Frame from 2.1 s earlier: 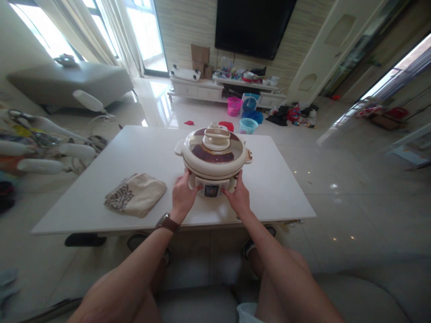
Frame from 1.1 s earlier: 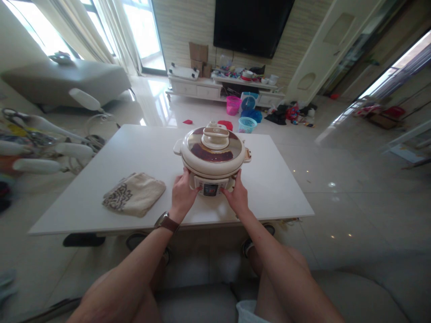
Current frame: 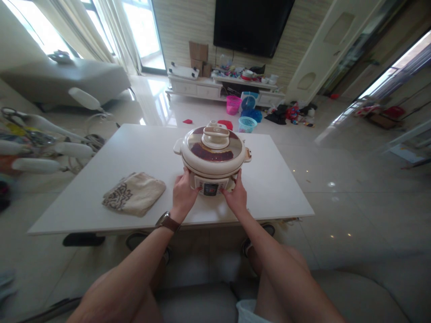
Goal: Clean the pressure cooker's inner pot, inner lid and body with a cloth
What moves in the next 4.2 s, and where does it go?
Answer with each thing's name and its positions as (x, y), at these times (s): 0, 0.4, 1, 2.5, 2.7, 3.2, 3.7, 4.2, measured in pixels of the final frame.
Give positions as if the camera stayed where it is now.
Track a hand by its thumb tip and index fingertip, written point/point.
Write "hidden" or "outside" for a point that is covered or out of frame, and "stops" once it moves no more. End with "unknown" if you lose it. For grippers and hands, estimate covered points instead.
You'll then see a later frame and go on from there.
beige and brown pressure cooker body: (211, 182) (211, 182) (212, 181) (211, 171) (212, 170) (212, 169) (211, 157) (209, 154)
cream and maroon pressure cooker lid: (213, 148) (213, 148) (213, 148) (213, 148) (213, 148) (213, 148) (213, 148) (209, 126)
left hand: (199, 187)/(189, 165) (198, 186)/(189, 164) (199, 185)/(188, 163) (213, 188)/(199, 170) stops

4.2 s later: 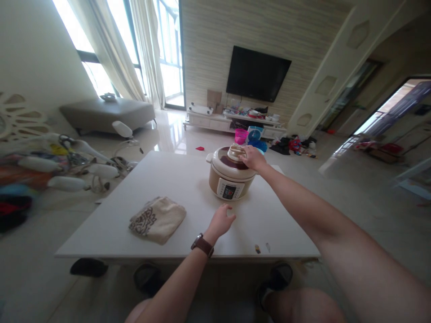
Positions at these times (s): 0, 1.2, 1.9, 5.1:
cream and maroon pressure cooker lid: (234, 161) (225, 161) (225, 161) (248, 223)
left hand: (233, 216)/(233, 210) (227, 211)/(229, 207) (229, 211)/(230, 207) (213, 206)/(214, 211)
right hand: (240, 156)/(241, 151) (231, 148)/(237, 148) (230, 151)/(239, 149) (271, 218)/(264, 222)

